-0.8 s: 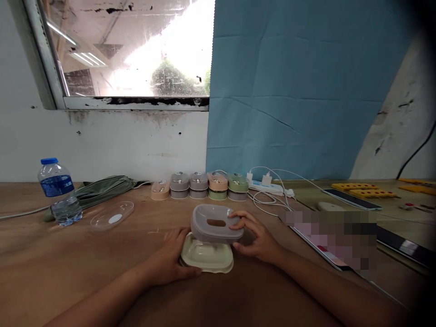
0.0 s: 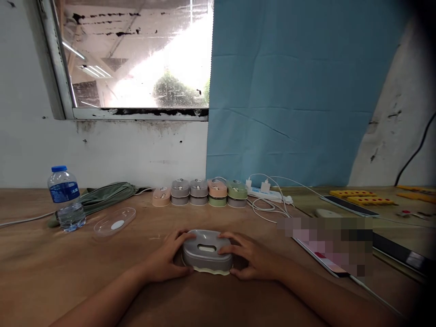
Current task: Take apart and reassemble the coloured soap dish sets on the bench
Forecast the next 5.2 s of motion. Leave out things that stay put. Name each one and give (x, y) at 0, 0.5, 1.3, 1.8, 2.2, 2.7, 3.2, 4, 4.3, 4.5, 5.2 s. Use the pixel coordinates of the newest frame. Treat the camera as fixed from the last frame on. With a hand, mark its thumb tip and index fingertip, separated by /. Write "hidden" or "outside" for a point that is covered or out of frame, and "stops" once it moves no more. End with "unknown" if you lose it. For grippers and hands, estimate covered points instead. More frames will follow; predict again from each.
clear soap dish lid with sticker: (114, 223) (114, 223) (142, 218) (181, 225) (173, 214) (200, 231) (201, 249) (196, 240) (204, 239) (205, 241) (207, 243)
left hand: (190, 273)/(196, 237) (190, 267)/(198, 254) (144, 230)/(150, 223) (166, 234)/(170, 236) (165, 221)/(160, 218) (180, 230)/(182, 221) (185, 237)/(185, 227) (175, 241)/(172, 218) (184, 238)/(174, 222) (185, 240)/(177, 225) (190, 253)/(189, 235)
right hand: (236, 273)/(220, 254) (237, 270)/(220, 254) (236, 269)/(219, 253) (235, 268)/(220, 253) (236, 269)/(220, 253) (236, 269)/(220, 253) (236, 270)/(219, 247) (236, 270)/(219, 235) (236, 270)/(220, 231) (236, 269)/(221, 232) (238, 263)/(227, 237)

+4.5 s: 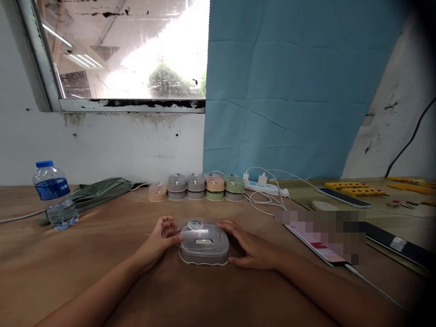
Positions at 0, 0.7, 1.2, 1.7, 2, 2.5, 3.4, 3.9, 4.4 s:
grey slotted soap dish body: (204, 246) (205, 246) (205, 246) (205, 246) (205, 247) (202, 244) (201, 252) (195, 236) (144, 192)
clear soap dish lid with sticker: (202, 235) (204, 238) (204, 237) (204, 238) (204, 238) (202, 235) (201, 243) (196, 230) (140, 189)
left hand: (181, 235)/(173, 220) (186, 248)/(186, 230) (186, 247)/(187, 229) (188, 260)/(192, 230) (188, 261)/(192, 231) (183, 264)/(186, 229) (189, 285)/(193, 231) (188, 267)/(188, 222) (157, 198)/(133, 191)
right hand: (233, 262)/(218, 226) (236, 256)/(224, 231) (237, 254)/(224, 234) (238, 253)/(225, 235) (238, 253)/(224, 236) (236, 249)/(218, 227) (236, 250)/(217, 221) (234, 249)/(217, 224) (234, 248)/(215, 238)

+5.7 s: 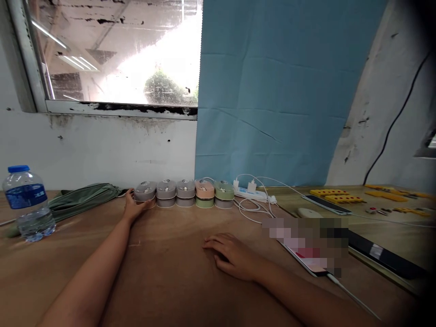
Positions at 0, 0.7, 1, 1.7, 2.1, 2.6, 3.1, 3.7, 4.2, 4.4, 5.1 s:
left hand: (150, 200)/(133, 188) (177, 264)/(175, 269) (180, 242)/(177, 248) (163, 232)/(160, 239) (163, 232)/(161, 239) (163, 232)/(160, 240) (163, 232)/(161, 239) (164, 231)/(162, 240) (162, 233)/(159, 241) (162, 234)/(159, 240) (141, 218)/(143, 205)
right hand: (219, 259)/(202, 248) (206, 247)/(203, 244) (190, 237)/(193, 241) (193, 235)/(196, 240) (193, 233)/(196, 241) (193, 235)/(196, 241) (194, 235)/(196, 241) (194, 238)/(196, 242) (193, 238)/(197, 244) (192, 236)/(196, 242) (194, 236)/(198, 240)

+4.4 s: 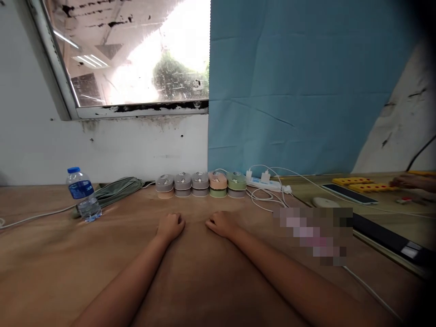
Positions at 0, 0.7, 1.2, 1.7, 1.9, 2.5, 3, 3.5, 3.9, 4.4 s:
grey slotted soap dish body: (165, 185) (165, 185) (167, 185) (165, 184) (155, 181) (154, 190) (190, 207) (203, 227) (206, 225) (207, 224)
clear soap dish lid with sticker: (164, 180) (164, 180) (166, 180) (165, 179) (152, 178) (148, 188) (188, 202) (203, 220) stops
left hand: (184, 220)/(182, 225) (166, 208)/(166, 197) (171, 190)/(160, 181) (171, 188)/(160, 180) (163, 184)/(148, 181) (146, 198)/(155, 191) (187, 217)/(178, 202) (197, 242)/(196, 218) (208, 240)/(209, 237) (208, 240)/(209, 239)
right hand: (209, 222)/(213, 227) (211, 222)/(215, 226) (210, 223)/(214, 226) (211, 223)/(214, 226) (211, 223)/(214, 226) (211, 222)/(215, 227) (215, 209)/(214, 208) (221, 227)/(220, 236) (209, 247)/(203, 244) (212, 250)/(204, 246)

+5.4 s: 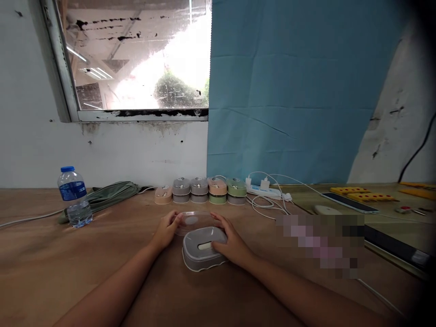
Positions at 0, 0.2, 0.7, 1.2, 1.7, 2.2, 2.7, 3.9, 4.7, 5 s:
grey slotted soap dish body: (205, 249) (204, 249) (209, 236) (200, 216) (135, 201) (144, 199) stops
cream soap dish tray: (205, 251) (203, 251) (210, 238) (211, 238) (212, 236) (210, 233) stops
clear soap dish lid with sticker: (191, 221) (182, 222) (178, 220) (178, 220) (178, 220) (178, 220) (178, 220) (178, 218) (152, 221) (130, 221)
left hand: (182, 213)/(183, 220) (170, 210)/(170, 213) (199, 266)/(209, 241) (189, 221)/(194, 216) (140, 207)/(136, 204) (149, 205)/(147, 198) (149, 203)/(146, 197) (169, 227)/(173, 225) (158, 229)/(154, 236) (136, 227)/(132, 235)
right hand: (216, 243)/(212, 214) (213, 244)/(209, 219) (216, 249)/(215, 213) (224, 228)/(220, 207) (222, 226)/(219, 213) (219, 225)/(220, 219) (218, 226)/(219, 220) (220, 228)/(220, 216) (218, 230)/(219, 219) (217, 230)/(218, 220)

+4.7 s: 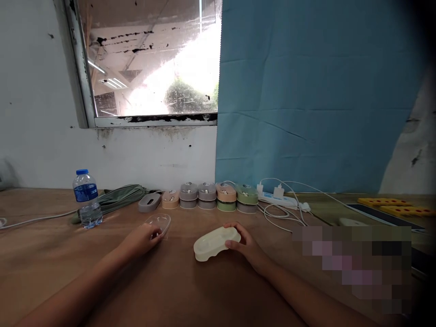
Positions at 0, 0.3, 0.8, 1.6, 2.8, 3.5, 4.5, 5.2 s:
cream soap dish tray: (217, 243) (215, 243) (214, 242) (215, 243) (215, 243) (242, 226) (177, 202) (172, 207)
clear soap dish lid with sticker: (157, 226) (137, 225) (134, 221) stops
peach soap dish set with clear lid: (170, 199) (170, 199) (170, 199) (170, 199) (170, 204) (226, 245) stops
left hand: (163, 235)/(159, 242) (142, 232)/(138, 239) (140, 225)/(137, 232) (140, 225)/(140, 226) (172, 216)/(174, 206) (214, 250)/(221, 238) (175, 213)/(173, 208) (171, 216)/(170, 212)
right hand: (226, 241)/(227, 229) (225, 240)/(226, 229) (225, 241)/(225, 230) (225, 243)/(226, 231) (225, 243)/(228, 231) (267, 219)/(254, 210) (243, 223)/(244, 214) (241, 226)/(240, 220)

